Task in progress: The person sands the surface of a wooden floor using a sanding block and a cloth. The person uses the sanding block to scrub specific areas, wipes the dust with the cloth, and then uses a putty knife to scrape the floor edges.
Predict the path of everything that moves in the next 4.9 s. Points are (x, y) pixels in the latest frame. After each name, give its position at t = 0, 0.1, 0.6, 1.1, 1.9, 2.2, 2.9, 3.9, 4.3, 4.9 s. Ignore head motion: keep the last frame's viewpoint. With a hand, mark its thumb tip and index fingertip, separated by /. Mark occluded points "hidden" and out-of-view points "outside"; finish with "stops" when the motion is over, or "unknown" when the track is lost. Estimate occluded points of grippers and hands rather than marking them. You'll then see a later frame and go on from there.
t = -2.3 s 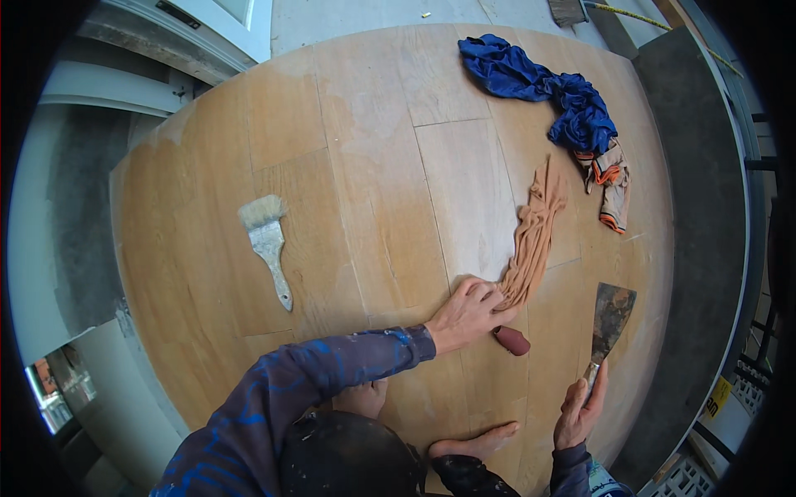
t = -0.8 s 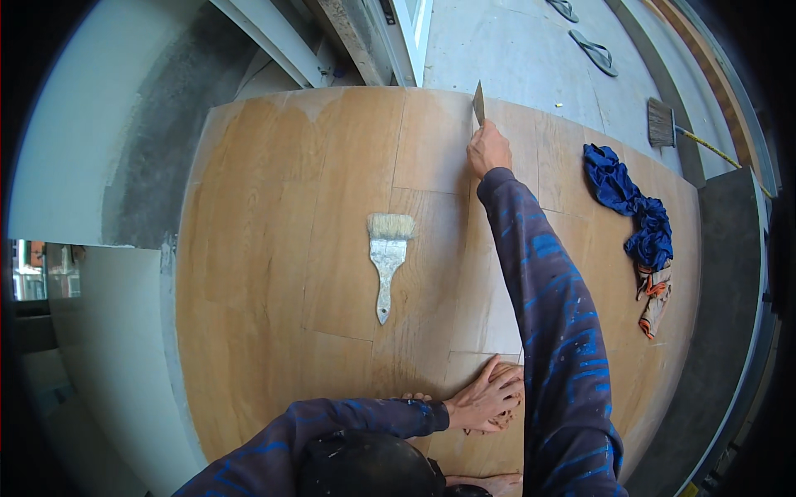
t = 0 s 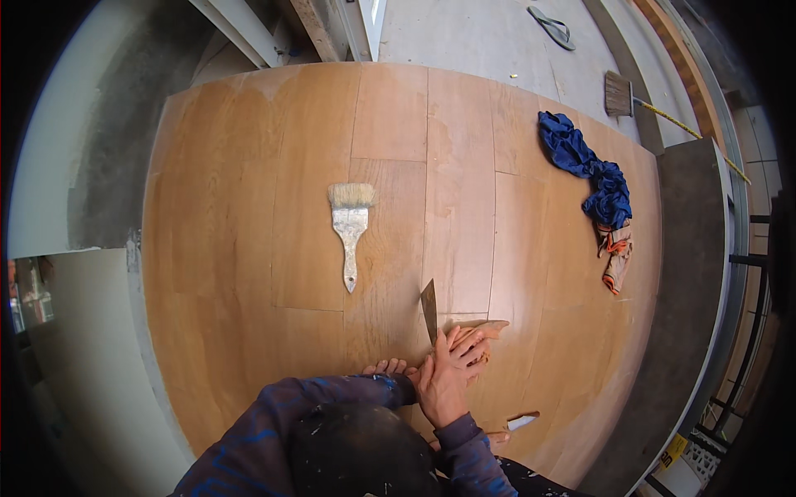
tan cloth: (475, 340) (469, 339) (473, 345) (462, 315) (440, 260) (448, 101) (457, 327) (443, 256) (395, 266) (299, 270)
putty knife with green handle: (430, 318) (428, 336) (442, 93) (435, 187) (559, 317) (525, 335) (544, 323) (503, 273) (387, 113) (369, 69)
white paintbrush: (351, 225) (351, 225) (351, 225) (351, 225) (351, 225) (351, 225) (351, 225) (351, 225) (313, 242) (223, 234)
left hand: (469, 375)/(478, 363) (466, 374)/(476, 363) (468, 381)/(483, 362) (454, 389)/(465, 371) (443, 257)/(449, 235) (451, 80)/(444, 56) (453, 337)/(477, 312) (447, 254)/(453, 226) (390, 273)/(387, 246) (292, 270)/(275, 245)
right hand: (431, 358)/(444, 326) (438, 372)/(450, 337) (437, 118)/(445, 109) (430, 219)/(443, 199) (531, 357)/(539, 342) (504, 371)/(513, 356) (520, 362)/(528, 345) (493, 305)/(486, 307) (385, 145)/(390, 132) (364, 88)/(371, 82)

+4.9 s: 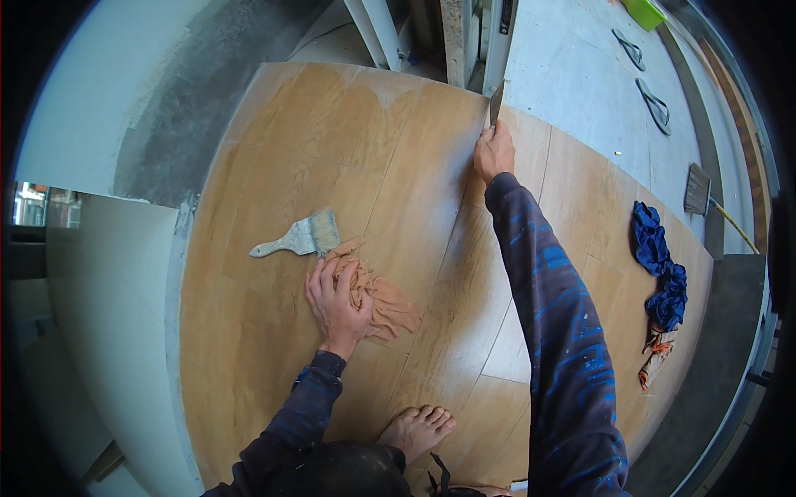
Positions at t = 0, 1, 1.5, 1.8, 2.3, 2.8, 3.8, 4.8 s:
tan cloth: (371, 296) (367, 293) (419, 330) (486, 128) (495, 259) (304, 240) (306, 233) (421, 88)
putty knife with green handle: (495, 107) (421, 310) (505, 360) (547, 365) (547, 241) (431, 85) (379, 228) (545, 344)
white paintbrush: (301, 237) (224, 221) stops
left hand: (362, 293)/(353, 263) (357, 287)/(347, 260) (439, 345)/(438, 311) (506, 146)/(495, 115) (490, 294)/(509, 271) (322, 255)/(306, 226) (328, 244)/(310, 217) (433, 100)/(430, 73)
right hand: (486, 126)/(492, 121) (396, 346)/(419, 327) (457, 395)/(476, 372) (507, 392)/(519, 380) (531, 279)/(514, 271) (429, 102)/(417, 112) (366, 245)/(360, 256) (527, 368)/(509, 363)

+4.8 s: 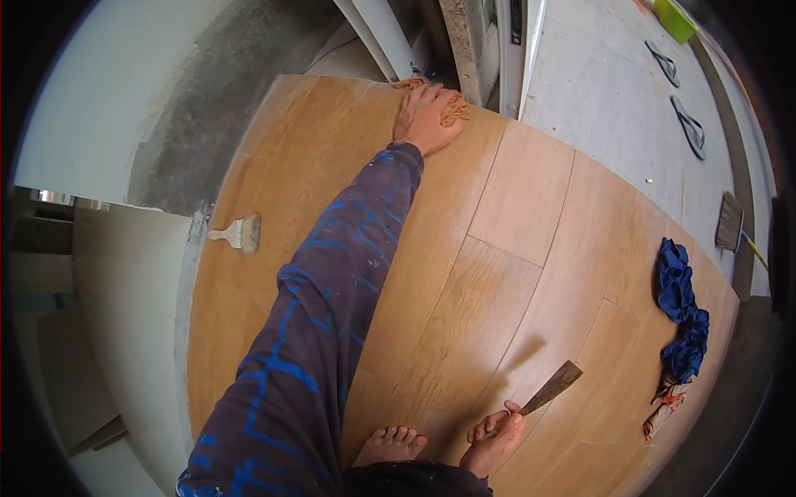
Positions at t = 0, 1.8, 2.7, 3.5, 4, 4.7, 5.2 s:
tan cloth: (444, 106) (270, 331) stops
putty knife with green handle: (547, 391) (382, 99) (364, 145) (348, 142) (334, 131) (282, 174) (392, 138)
left hand: (456, 119)/(454, 90) (286, 349)/(272, 324) stops
right hand: (523, 415)/(507, 405) (382, 109)/(373, 118) (348, 172)/(352, 185) (335, 157)/(332, 169) (329, 147)/(323, 160) (269, 172)/(276, 174) (387, 150)/(387, 146)

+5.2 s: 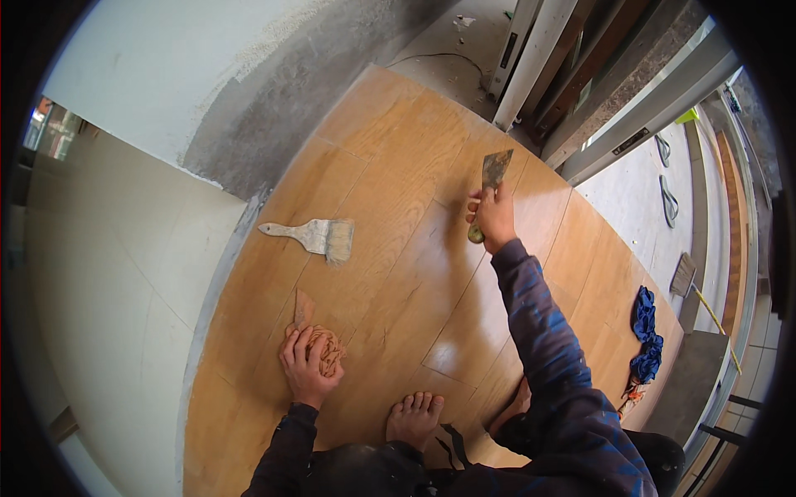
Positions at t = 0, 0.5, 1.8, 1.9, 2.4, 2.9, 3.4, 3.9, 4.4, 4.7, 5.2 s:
tan cloth: (320, 347) (320, 350) (500, 147) (513, 157) (517, 254) (500, 276) (531, 343) (529, 346) (529, 341) (475, 246) (532, 283)
putty knife with green handle: (491, 178) (482, 128) (569, 296) (573, 301) (605, 325) (565, 293) (464, 203) (483, 225) (551, 263) (594, 324) (590, 348)
left hand: (334, 362)/(325, 338) (332, 365)/(324, 340) (502, 157)/(501, 127) (519, 171)/(518, 141) (506, 274)/(520, 246) (495, 299)/(502, 273) (528, 373)/(541, 346) (525, 374)/(540, 346) (525, 370)/(538, 346) (476, 265)/(478, 235) (532, 312)/(541, 286)
right hand: (485, 187)/(483, 183) (459, 135)/(461, 139) (544, 315)/(547, 311) (550, 320)/(553, 315) (581, 340)/(587, 330) (543, 309)/(538, 309) (483, 216)/(475, 202) (508, 244)/(492, 217) (567, 282)/(560, 260) (590, 342)/(593, 327) (580, 366)/(599, 353)

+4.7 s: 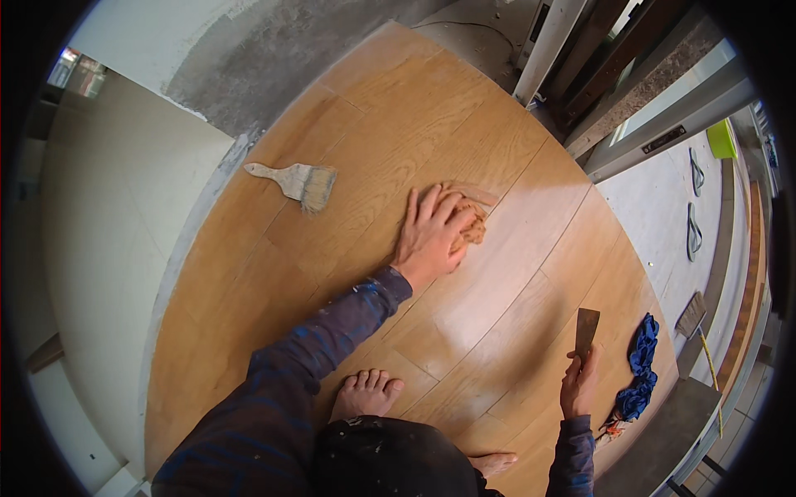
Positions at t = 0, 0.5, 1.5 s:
tan cloth: (464, 220) (524, 275) (399, 140)
putty knife with green handle: (585, 338) (577, 364) (582, 383)
left hand: (462, 242)/(469, 208) (518, 308)/(533, 281) (403, 151)/(400, 119)
right hand: (578, 357)/(584, 341) (562, 381)/(586, 372) (515, 422)/(517, 401)

